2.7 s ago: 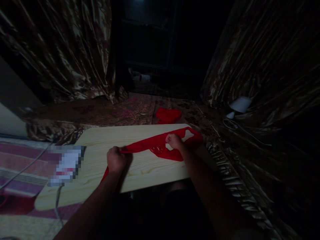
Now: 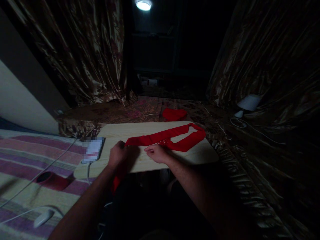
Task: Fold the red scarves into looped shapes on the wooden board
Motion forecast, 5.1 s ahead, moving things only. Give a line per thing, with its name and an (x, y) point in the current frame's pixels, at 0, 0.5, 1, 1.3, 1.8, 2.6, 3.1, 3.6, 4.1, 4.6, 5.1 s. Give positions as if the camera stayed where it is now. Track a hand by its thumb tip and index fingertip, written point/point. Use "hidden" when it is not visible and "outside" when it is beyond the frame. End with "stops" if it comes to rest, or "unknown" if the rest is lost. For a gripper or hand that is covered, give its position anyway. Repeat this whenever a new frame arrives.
long red fringed scarf: (150, 139) (149, 134) (152, 135) (149, 136) (141, 138) (143, 138) (146, 135) (149, 135) (153, 135) (151, 120) (153, 119)
left hand: (127, 146)/(126, 147) (137, 127)/(136, 129) (146, 142)/(150, 146) (147, 137)/(149, 137) (128, 125)/(132, 124) (116, 129)/(118, 129) unknown
right hand: (146, 154)/(143, 152) (134, 150)/(135, 150) unknown

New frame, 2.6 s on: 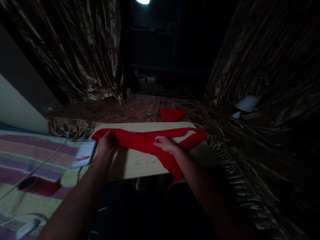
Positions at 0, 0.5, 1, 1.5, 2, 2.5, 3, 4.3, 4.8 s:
long red fringed scarf: (140, 140) (144, 136) (147, 136) (151, 137) (149, 121) (151, 120) (153, 119) stops
right hand: (153, 144)/(154, 143) (165, 139)/(163, 137) (168, 140)/(165, 138) (163, 135)/(163, 127) (171, 129)/(170, 117) unknown

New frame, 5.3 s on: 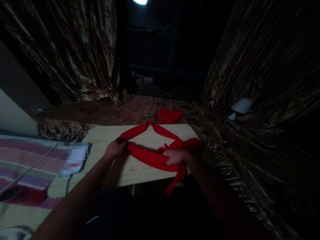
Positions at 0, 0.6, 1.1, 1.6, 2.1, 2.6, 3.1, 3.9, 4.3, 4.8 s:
long red fringed scarf: (149, 125) (150, 124) (149, 124) (151, 122) (151, 125) (153, 127) (150, 125) (150, 124) (151, 126) (156, 127)
right hand: (168, 166)/(162, 166) (168, 160)/(166, 158) (179, 160)/(173, 152) (168, 144)/(166, 138) (175, 133)/(178, 132) (174, 131)/(175, 128) (151, 135)/(153, 129) (149, 142)/(150, 143) (137, 169)/(143, 156) (167, 158)/(164, 152)

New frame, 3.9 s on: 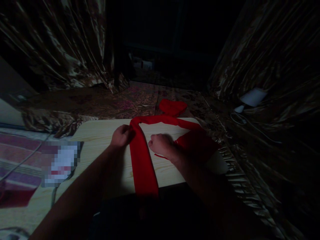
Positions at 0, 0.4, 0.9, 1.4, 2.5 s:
long red fringed scarf: (153, 119) (154, 122) (160, 123) stops
left hand: (130, 130)/(131, 128) (133, 148)/(136, 142) (142, 160)/(148, 147) (141, 153)/(140, 141) (149, 163)/(151, 150)
right hand: (151, 141)/(153, 142) (138, 175)/(144, 158) (173, 162)/(170, 154) (178, 161)/(176, 158) (173, 155)/(168, 150)

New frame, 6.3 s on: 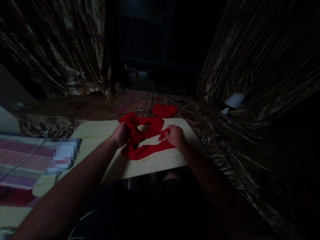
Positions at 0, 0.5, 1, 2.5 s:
long red fringed scarf: (140, 135) (142, 134) (149, 138) (146, 145)
right hand: (167, 133)/(168, 131) (149, 141)/(146, 139) (157, 142)/(154, 141) (157, 128)/(158, 127)

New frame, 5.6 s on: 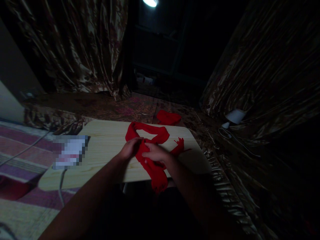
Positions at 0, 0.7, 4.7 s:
long red fringed scarf: (146, 147) (148, 147) (147, 154)
left hand: (137, 139)/(143, 138) (143, 144)/(143, 148) (145, 150)/(145, 151)
right hand: (142, 155)/(140, 148) (150, 169)/(145, 159) (171, 147)/(171, 146)

